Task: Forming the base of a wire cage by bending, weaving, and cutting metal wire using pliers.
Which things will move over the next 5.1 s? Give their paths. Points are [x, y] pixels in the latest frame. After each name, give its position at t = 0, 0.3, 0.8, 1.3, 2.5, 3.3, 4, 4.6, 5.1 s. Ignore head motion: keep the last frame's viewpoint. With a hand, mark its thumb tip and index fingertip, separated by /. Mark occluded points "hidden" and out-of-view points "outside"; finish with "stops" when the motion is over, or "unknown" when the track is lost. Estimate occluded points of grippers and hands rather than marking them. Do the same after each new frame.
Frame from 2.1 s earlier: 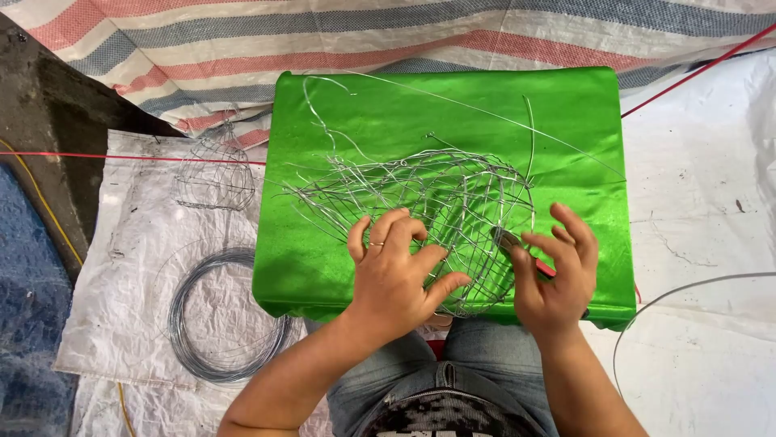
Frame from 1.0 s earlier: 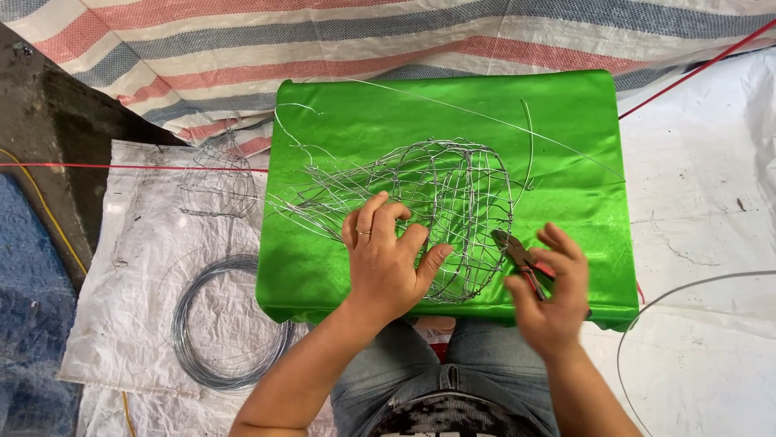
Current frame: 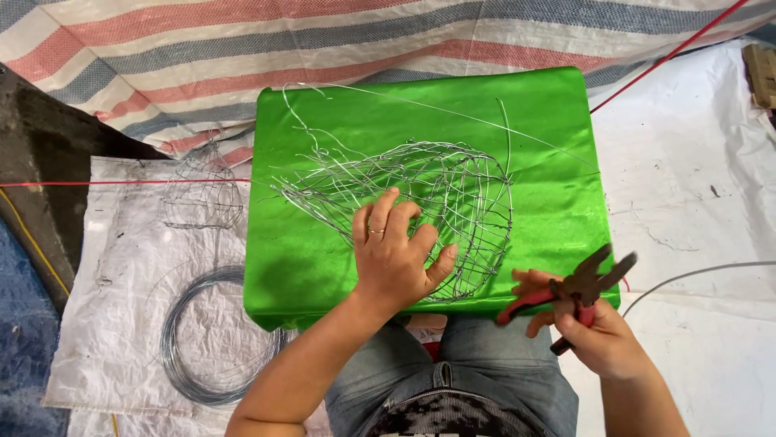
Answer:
large woven wire cage: [418, 209] [429, 208] [434, 208] [432, 209] [436, 206] [446, 210] [459, 218] [456, 210] [457, 209]
red and black pliers: [567, 297] [542, 296] [526, 283] [522, 281] [527, 287] [534, 296] [529, 298] [536, 287] [537, 287]
left hand: [453, 241]/[424, 236] [464, 243]/[438, 237] [475, 248]/[448, 238] [471, 249]/[445, 240] [480, 256]/[441, 248] [452, 245]/[472, 230] [492, 269]/[502, 252] [491, 268]/[495, 261] [489, 273]/[492, 267]
right hand: [557, 314]/[532, 275] [543, 318]/[544, 283] [529, 305]/[536, 262] [525, 296]/[536, 265] [546, 298]/[533, 268] [536, 331]/[533, 286] [532, 326]/[537, 289] [526, 317]/[531, 274] [527, 315]/[532, 274]

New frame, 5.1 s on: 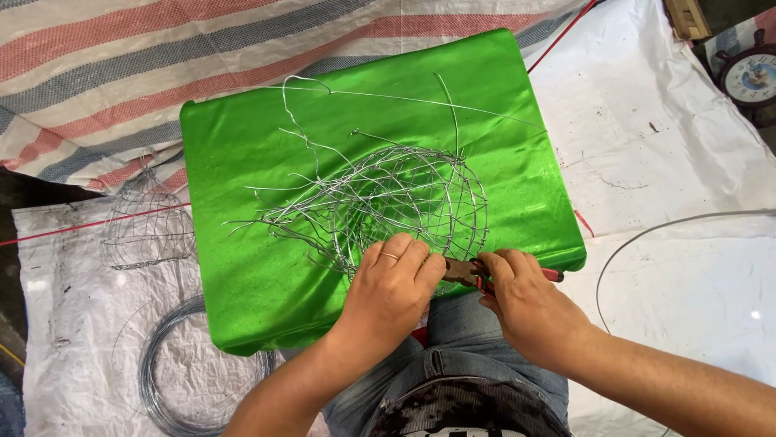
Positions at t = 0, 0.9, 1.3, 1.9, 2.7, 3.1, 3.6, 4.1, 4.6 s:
red and black pliers: [483, 276] [483, 278] [483, 278] [480, 274] [480, 272] [483, 275] [470, 265] [457, 263] [459, 255]
left hand: [435, 269]/[436, 264] [432, 264]/[429, 262] [430, 266]/[428, 266] [425, 268]/[421, 272] [423, 259]/[415, 281] [408, 244]/[403, 258] [410, 245]/[408, 257] [421, 243]/[396, 230] [395, 245]/[387, 221]
right hand: [486, 298]/[484, 256] [488, 305]/[488, 259] [484, 302]/[487, 263] [483, 293]/[488, 258] [483, 282]/[492, 261] [493, 287]/[488, 261] [452, 287]/[446, 268] [438, 279]/[429, 258] [442, 271]/[433, 251]

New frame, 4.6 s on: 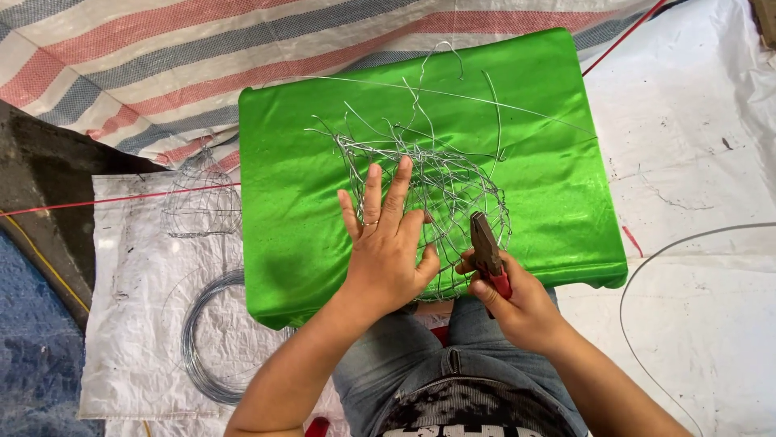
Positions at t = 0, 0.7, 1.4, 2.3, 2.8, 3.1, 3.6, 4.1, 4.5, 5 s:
red and black pliers: [491, 262] [489, 245] [475, 258] [477, 254] [475, 252] [474, 255] [468, 259] [469, 266] stops
left hand: [427, 245]/[421, 220] [439, 251]/[409, 234] [446, 256]/[417, 218] [430, 247]/[399, 227] [445, 262]/[408, 219] [431, 264]/[414, 228] [415, 276]/[410, 232] [440, 265]/[421, 237] [432, 274]/[428, 248] [422, 278]/[420, 269]
right hand: [471, 276]/[465, 255] [472, 264]/[464, 244] [457, 275]/[454, 254] [459, 272]/[454, 247] [460, 268]/[454, 245] [458, 270]/[451, 245] [451, 275]/[443, 253] [457, 287]/[452, 263] [455, 286]/[449, 259] [452, 289]/[447, 258]

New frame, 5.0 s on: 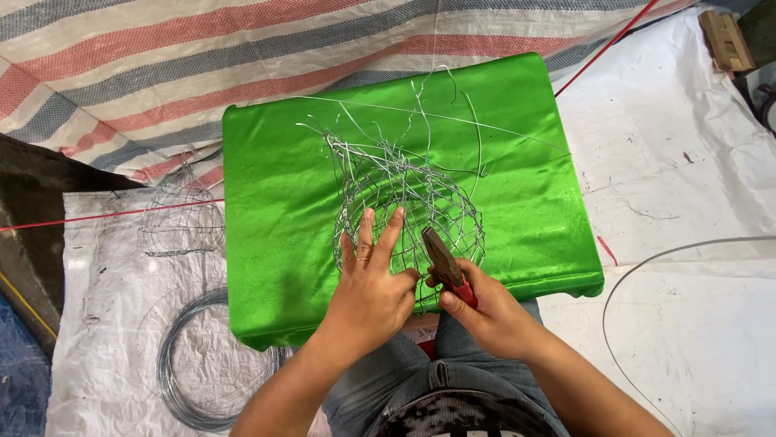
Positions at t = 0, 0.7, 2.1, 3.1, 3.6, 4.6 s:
large woven wire cage: [406, 218] [404, 218] [379, 223] [371, 230] [368, 242] [370, 246]
red and black pliers: [452, 277] [458, 262] [514, 261] [502, 251] [500, 255] [497, 260]
left hand: [412, 289]/[410, 281] [401, 296]/[409, 267] [364, 238]/[351, 249] [332, 244]/[350, 241] [353, 253]/[356, 249] [350, 253]/[360, 269]
right hand: [442, 299]/[436, 269] [444, 278]/[438, 259] [502, 273]/[491, 246] [493, 272]/[503, 246] [490, 275]/[499, 252] [485, 277]/[495, 256]

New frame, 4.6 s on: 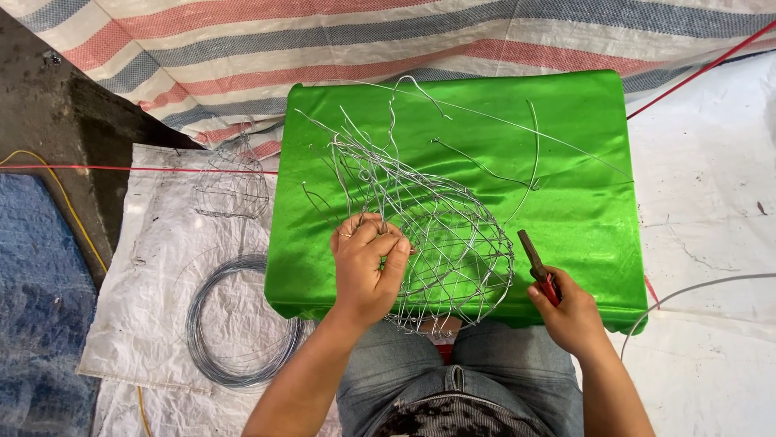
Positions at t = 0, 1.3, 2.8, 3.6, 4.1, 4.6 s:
large woven wire cage: [427, 237] [426, 229] [429, 233] [436, 232] [442, 228] [453, 222]
red and black pliers: [542, 276] [508, 346] [480, 333] [487, 328] [493, 325] [559, 338]
left hand: [407, 240]/[412, 257] [426, 243]/[421, 245] [442, 255]/[435, 259] [454, 253]/[448, 258] [457, 244]/[452, 249] [417, 238]/[418, 246]
right hand: [526, 290]/[540, 272] [503, 372]/[484, 350] [470, 359]/[461, 338] [464, 359]/[465, 347] [474, 351]/[470, 338] [552, 365]/[528, 307]

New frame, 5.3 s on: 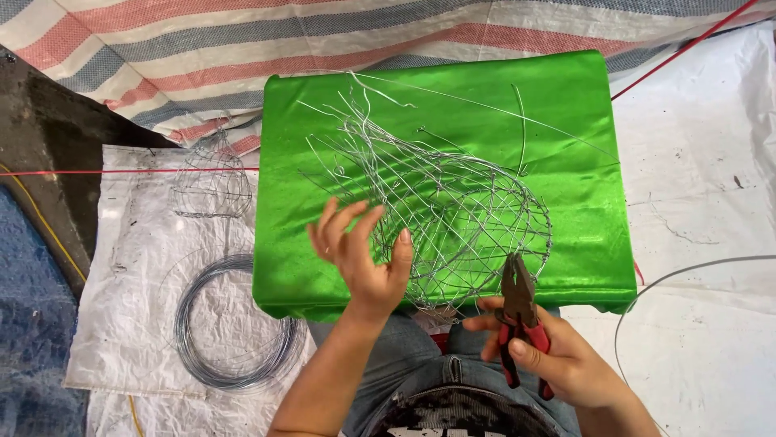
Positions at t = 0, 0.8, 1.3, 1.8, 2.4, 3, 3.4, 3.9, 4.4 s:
large woven wire cage: [446, 216] [422, 226] [413, 230] [412, 228] [422, 227] [413, 231] [408, 237] [390, 238] [383, 242]
red and black pliers: [521, 320] [575, 278] [523, 238] [512, 242] [524, 249] stops
left hand: [404, 230]/[381, 208] [437, 285]/[411, 279] [414, 276]/[404, 252] [404, 259]/[407, 256] [420, 263]/[421, 233] [412, 250]/[407, 222] [386, 251]/[386, 227] [373, 261]/[362, 233] [362, 266]/[352, 236]
right hand: [512, 345]/[484, 304] [556, 290]/[558, 252] [516, 259]/[536, 224] [510, 258]/[521, 226] [514, 257]/[527, 230] [430, 315]/[455, 258] [441, 307]/[467, 255] [415, 317]/[422, 290] [410, 327]/[431, 278]

